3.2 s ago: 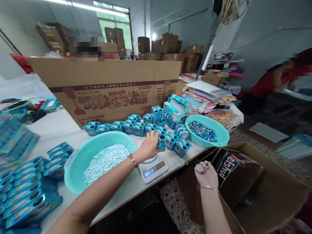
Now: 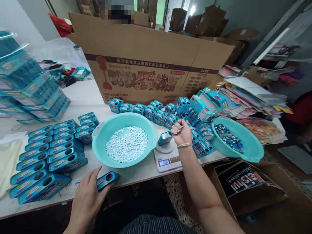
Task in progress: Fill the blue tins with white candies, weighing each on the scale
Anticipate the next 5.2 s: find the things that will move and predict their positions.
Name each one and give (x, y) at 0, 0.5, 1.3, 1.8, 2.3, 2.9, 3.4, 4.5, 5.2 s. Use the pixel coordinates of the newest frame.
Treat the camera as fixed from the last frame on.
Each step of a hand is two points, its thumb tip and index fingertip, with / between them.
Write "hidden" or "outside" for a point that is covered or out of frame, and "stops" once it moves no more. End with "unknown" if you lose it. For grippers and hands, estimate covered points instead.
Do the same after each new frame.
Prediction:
blue candy tin: (165, 138) (165, 138) (165, 138) (165, 138) (165, 138) (165, 138) (137, 105) (85, 114) (85, 114)
blue candy tin: (107, 180) (107, 180) (107, 180) (106, 180) (98, 175) (96, 177) (96, 177) (96, 177) (71, 189)
left hand: (109, 180)/(101, 167) (112, 183)/(104, 170) (113, 183)/(103, 168) (108, 182)/(104, 174) (103, 177)/(96, 170) (162, 149)/(158, 132) (134, 112)/(133, 103) (94, 170)/(91, 151) (77, 188)/(72, 177)
right hand: (182, 117)/(180, 123) (186, 117)/(181, 122) (191, 120)/(189, 122) (190, 120)/(188, 124) (192, 122)/(190, 125) (193, 135)/(194, 139) (207, 143)/(210, 146) (107, 149)/(108, 144) (120, 130)/(118, 134)

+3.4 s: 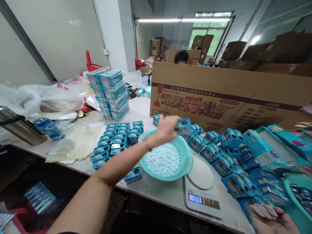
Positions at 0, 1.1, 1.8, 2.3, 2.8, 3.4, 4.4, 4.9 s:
blue candy tin: (183, 126) (138, 121) stops
blue candy tin: (133, 175) (133, 175) (121, 173) (154, 160) (209, 164) (217, 169) (208, 163) (208, 163)
handful of white candies: hidden hidden (158, 150) (163, 151) (257, 188) (255, 190) (222, 158) (224, 157)
left hand: (179, 131)/(180, 123) (137, 167)/(138, 151) (124, 175)/(122, 164) (157, 163)/(151, 151) (210, 169)/(210, 160) (184, 160)/(168, 130) (214, 169)/(215, 164) (213, 170)/(215, 164)
right hand: (272, 205)/(280, 213) (144, 154)/(145, 150) (159, 142)/(157, 145) (164, 143)/(163, 145) (258, 173)/(258, 178) (257, 176)/(259, 180) (235, 148)/(227, 151) (235, 149)/(227, 154)

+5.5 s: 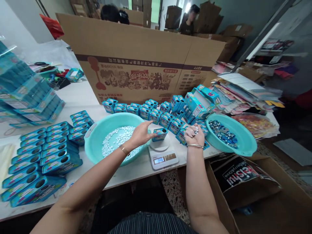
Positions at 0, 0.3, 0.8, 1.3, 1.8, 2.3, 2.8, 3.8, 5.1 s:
handful of white candies: (195, 131) (197, 135) (184, 127) (171, 122) (199, 133) (200, 138) (172, 122) (174, 121) (177, 122)
left hand: (157, 135)/(153, 122) (156, 136)/(154, 123) (163, 136)/(162, 124) (166, 134)/(167, 128) (159, 135)/(156, 122) (165, 137)/(164, 124) (167, 134)/(166, 126) (158, 134)/(157, 127) (164, 130)/(164, 130)
right hand: (196, 123)/(197, 126) (198, 127)/(199, 130) (188, 120)/(186, 124) (177, 112)/(173, 118) (201, 124)/(201, 127) (203, 129)/(202, 134) (179, 114)/(175, 118) (181, 114)/(177, 118) (183, 114)/(179, 118)

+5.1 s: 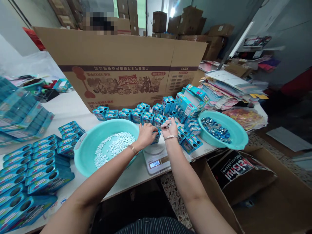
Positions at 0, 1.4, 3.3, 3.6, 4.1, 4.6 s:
blue candy tin: (156, 136) (154, 134) (91, 124) stops
handful of white candies: (168, 124) (163, 124) (175, 134) (177, 135) (178, 136) (180, 136)
left hand: (156, 132)/(157, 132) (157, 139)/(155, 130) (80, 121)/(83, 121) (84, 124)/(88, 126) (84, 123)/(88, 124) (92, 113)/(96, 110)
right hand: (173, 115)/(169, 119) (170, 115)/(166, 119) (172, 129)/(175, 129) (175, 129)/(177, 130) (176, 130)/(178, 131) (178, 131)/(180, 132)

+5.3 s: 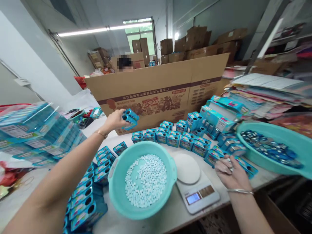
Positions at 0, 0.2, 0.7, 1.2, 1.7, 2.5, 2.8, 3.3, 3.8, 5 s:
blue candy tin: (132, 117) (168, 126) (192, 163) (189, 163) (189, 163) (190, 162) (191, 162) (192, 160) (191, 158) (191, 161)
blue candy tin: (128, 122) (163, 135) (188, 172) (164, 168) (144, 172) (143, 176) stops
handful of white candies: (230, 166) (237, 174) (269, 193) (249, 174) (223, 158) (218, 160) (225, 164) (209, 148) (201, 146) (219, 152)
left hand: (131, 125)/(128, 114) (164, 138)/(160, 123) (191, 174)/(190, 159) (168, 172)/(160, 158) (148, 172)/(143, 164) (191, 169)/(184, 151) (190, 169)/(182, 149) (199, 165)/(192, 149) (197, 162)/(196, 155) (195, 167)/(185, 145)
right hand: (225, 154)/(228, 158) (234, 159)/(236, 164) (269, 177)/(271, 182) (250, 163)/(253, 169) (222, 145)/(224, 151) (222, 150)/(222, 153) (229, 154)/(229, 158) (212, 138)/(210, 143) (205, 134)/(201, 141) (221, 143)/(221, 146)

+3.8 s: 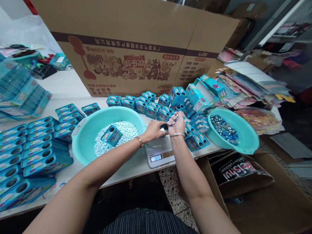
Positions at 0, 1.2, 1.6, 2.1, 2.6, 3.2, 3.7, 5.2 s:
blue candy tin: (163, 129) (162, 131) (162, 131) (163, 124) (131, 112) (130, 110) (154, 117) (160, 130)
handful of white candies: (175, 119) (187, 127) (187, 127) (184, 128) (143, 121) (141, 123) (179, 127) (194, 138)
left hand: (168, 132)/(168, 126) (164, 135)/(161, 117) (162, 136)/(160, 119) (162, 128)/(162, 119) (125, 116)/(131, 114) (125, 115)/(128, 114) (154, 119)/(152, 110) (163, 135)/(161, 110)
right hand: (182, 108)/(176, 114) (192, 119)/(191, 122) (193, 121)/(192, 122) (189, 122)/(188, 123) (149, 115)/(146, 117) (145, 116)/(144, 118) (182, 120)/(183, 122) (197, 132)/(198, 133)

